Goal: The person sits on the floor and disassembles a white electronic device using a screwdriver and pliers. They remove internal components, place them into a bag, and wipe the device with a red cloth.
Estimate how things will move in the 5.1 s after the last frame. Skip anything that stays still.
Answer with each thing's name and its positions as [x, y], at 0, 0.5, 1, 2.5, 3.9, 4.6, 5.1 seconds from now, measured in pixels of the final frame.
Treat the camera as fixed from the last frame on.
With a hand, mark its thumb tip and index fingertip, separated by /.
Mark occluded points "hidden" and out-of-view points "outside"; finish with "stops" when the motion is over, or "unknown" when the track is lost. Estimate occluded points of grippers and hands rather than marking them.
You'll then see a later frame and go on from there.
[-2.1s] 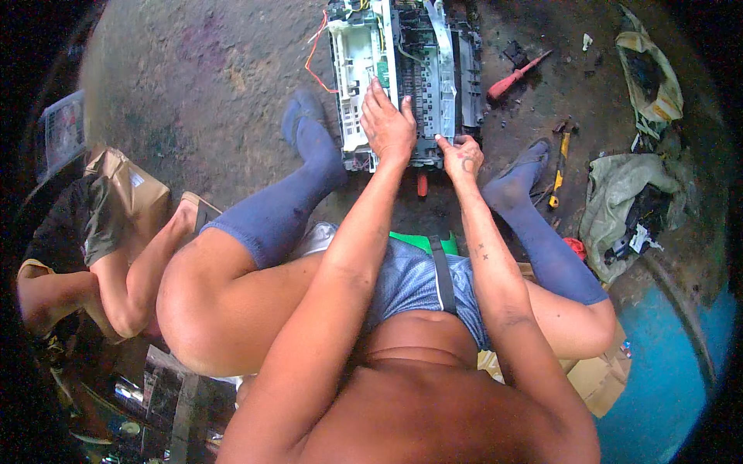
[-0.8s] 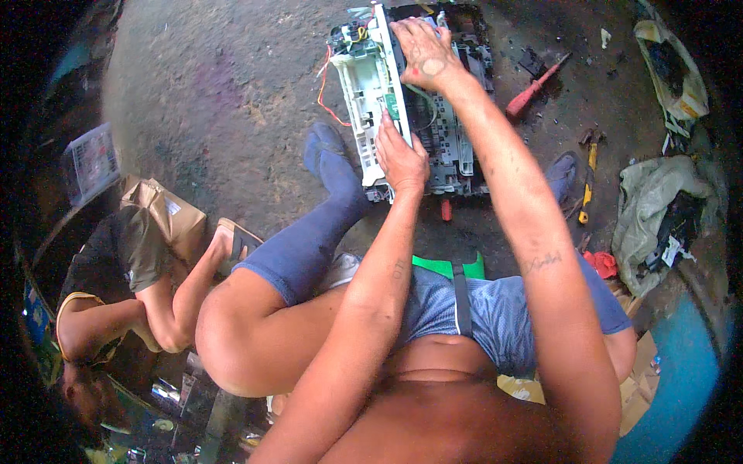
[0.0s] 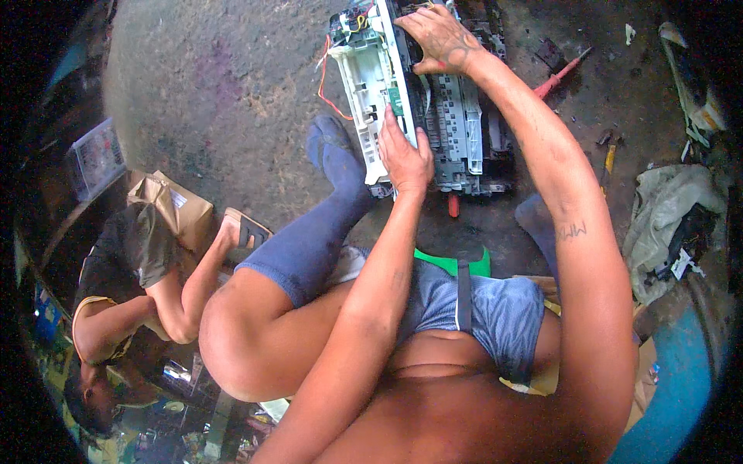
long red screwdriver: [557, 78] [557, 78] [557, 78] [543, 77] [481, 30] [488, 43] [493, 51]
left hand: [422, 131]/[384, 107] [396, 78]/[341, 39] [387, 84]/[349, 41] [396, 89]/[369, 77] [414, 106]/[385, 76] [420, 98]/[388, 67] [412, 102]/[386, 69]
right hand: [417, 65]/[402, 26] [396, 55]/[387, 28] [395, 54]/[390, 32] [514, 81]/[529, 96] [534, 35]/[509, 18] [490, 4]/outside [524, 59]/[511, 53]

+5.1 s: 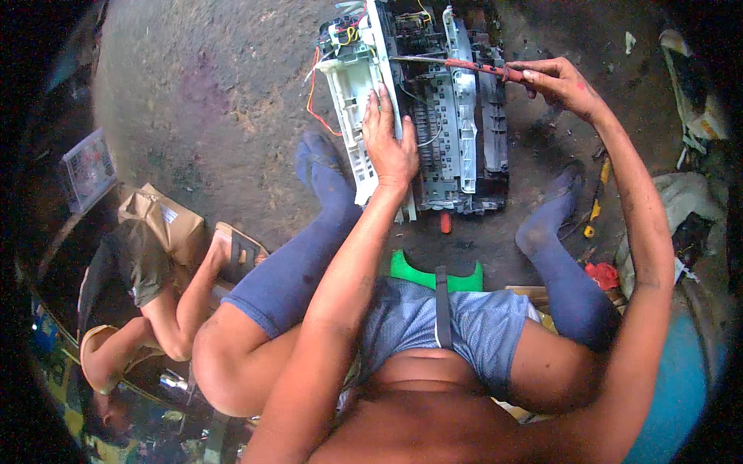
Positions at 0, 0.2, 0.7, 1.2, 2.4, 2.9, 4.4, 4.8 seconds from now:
long red screwdriver: [493, 70] [486, 63] [479, 41] [492, 66] [479, 39] [439, 44] [422, 51] [455, 74]
right hand: [525, 77]/[511, 69] [522, 76]/[505, 57] [538, 66]/[508, 41] [538, 87]/[516, 65] [528, 49]/[512, 39] [493, 24]/[464, 12] [494, 63]/[484, 60] [491, 97]/[488, 66]

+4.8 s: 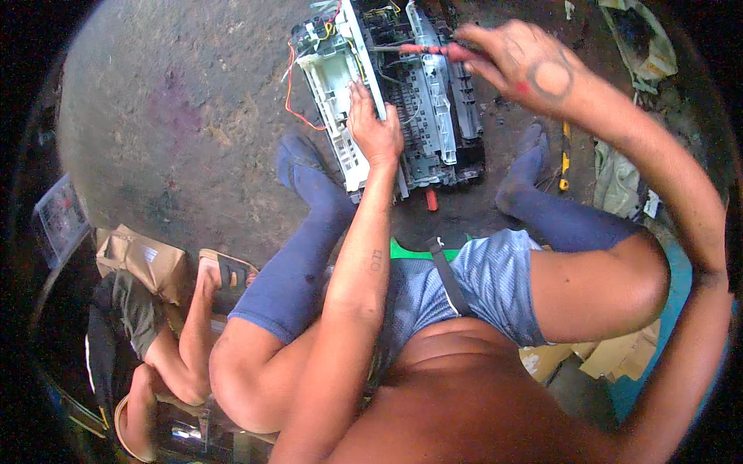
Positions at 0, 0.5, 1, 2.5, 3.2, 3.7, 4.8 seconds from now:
partly dismantled printer chassis: [389, 99] [390, 97] [389, 100] [386, 101] [383, 95] [391, 90] [385, 84]
long red screwdriver: [435, 50] [437, 140] [403, 144] [409, 112] [425, 94] [387, 85] [432, 50]
left hand: [386, 104]/[355, 81] [360, 96]/[340, 83] [354, 98]/[332, 84] [351, 100]/[333, 87] [358, 100]/[342, 86] [361, 101]/[344, 87] [380, 105]/[345, 87]
right hand: [469, 65]/[462, 41] [451, 162]/[437, 142] [409, 174]/[402, 152] [410, 142]/[399, 128] [436, 122]/[425, 105] [385, 111]/[386, 92] [451, 71]/[442, 57]

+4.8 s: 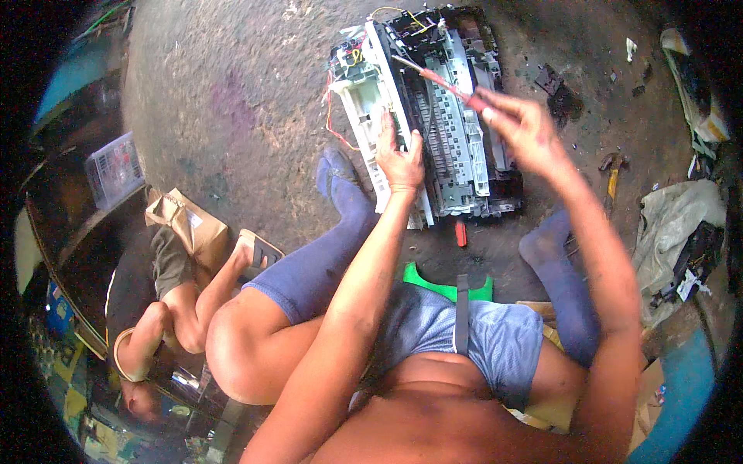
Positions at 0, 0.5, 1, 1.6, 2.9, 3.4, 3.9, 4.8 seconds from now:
long red screwdriver: [455, 90] [414, 106] [431, 70] [443, 43] [602, 191] [617, 202] [608, 206] [608, 206]
black print carriage with green circuit board: [418, 37] [418, 37] [418, 37] [418, 37] [424, 67] [469, 177] [461, 152] [473, 161]
left hand: [416, 134]/[385, 112] [406, 123]/[389, 107] [426, 126]/[390, 103] [426, 122]/[392, 101] [447, 83]/[426, 85] [476, 181]/[459, 174] [435, 167]/[444, 167] [447, 174]/[458, 173]
right hand: [479, 112]/[476, 94] [422, 133]/[426, 113] [448, 91]/[450, 74] [470, 57]/[465, 39] [593, 196]/[594, 199] [590, 193]/[603, 186] [485, 166]/[476, 158] [493, 137]/[485, 135]

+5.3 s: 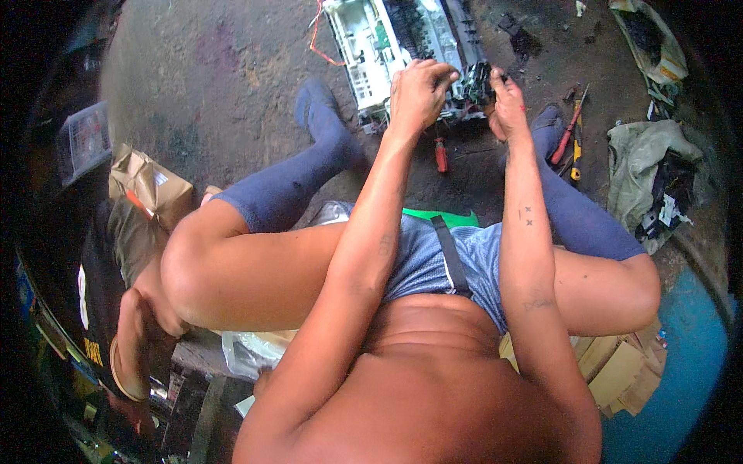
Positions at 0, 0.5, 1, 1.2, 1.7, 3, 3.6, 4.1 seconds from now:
black print carriage with green circuit board: [474, 85] [498, 108] [593, 161] [614, 180] [616, 166] [574, 122] [656, 179] [634, 168]
thin black drive belt: hidden [457, 137] [534, 131] [569, 131] hidden [554, 142] [580, 156] [601, 169]
left hand: [457, 77]/[449, 70] [455, 84]/[449, 83] [531, 118]/[526, 93] [564, 142]/[555, 128] [547, 106]/[530, 108] [541, 170]/[537, 165] [529, 160]/[528, 132] [600, 167]/[593, 166]
right hand: [496, 69]/[486, 67] [501, 93]/[508, 96] [609, 160]/[594, 129] [625, 171]/[614, 141] [628, 151]/[601, 140] [580, 112]/[571, 106] [665, 189]/[650, 153] [641, 169]/[624, 143]

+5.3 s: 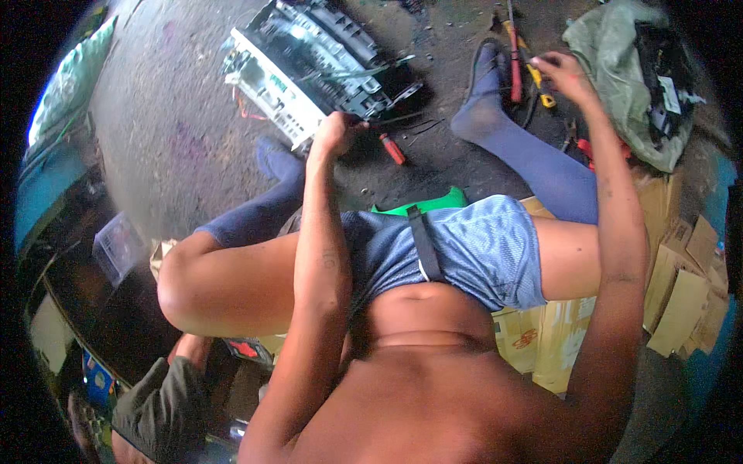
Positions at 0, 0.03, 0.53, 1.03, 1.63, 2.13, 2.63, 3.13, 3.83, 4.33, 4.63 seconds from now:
partly dismantled printer chassis: [316, 67] [316, 67] [316, 67] [312, 73] [314, 73] [314, 80] [313, 82] [313, 80] [312, 78] [315, 83] [323, 81]
thin black drive belt: [401, 121] [395, 125] [432, 122] [378, 127] [367, 139] [364, 116] [365, 144] [370, 134] [371, 97] hidden hidden
left hand: [363, 124]/[353, 124] [361, 130]/[351, 129] [345, 166]/[327, 167] [332, 111]/[311, 102] [336, 128]/[311, 100] [338, 127]/[314, 99] [338, 128]/[314, 99] [337, 128]/[313, 99] [338, 130]/[310, 101] [339, 134]/[312, 104] [339, 136]/[313, 105]
right hand: [535, 62]/[539, 58] [520, 65]/[525, 59] [380, 128]/[399, 116] [387, 124]/[394, 129] [373, 146]/[379, 147] [371, 111]/[376, 109] [377, 154]/[382, 154] [381, 142]/[385, 139] [375, 100]/[380, 95] [274, 40]/[276, 39] [284, 43]/[297, 42]

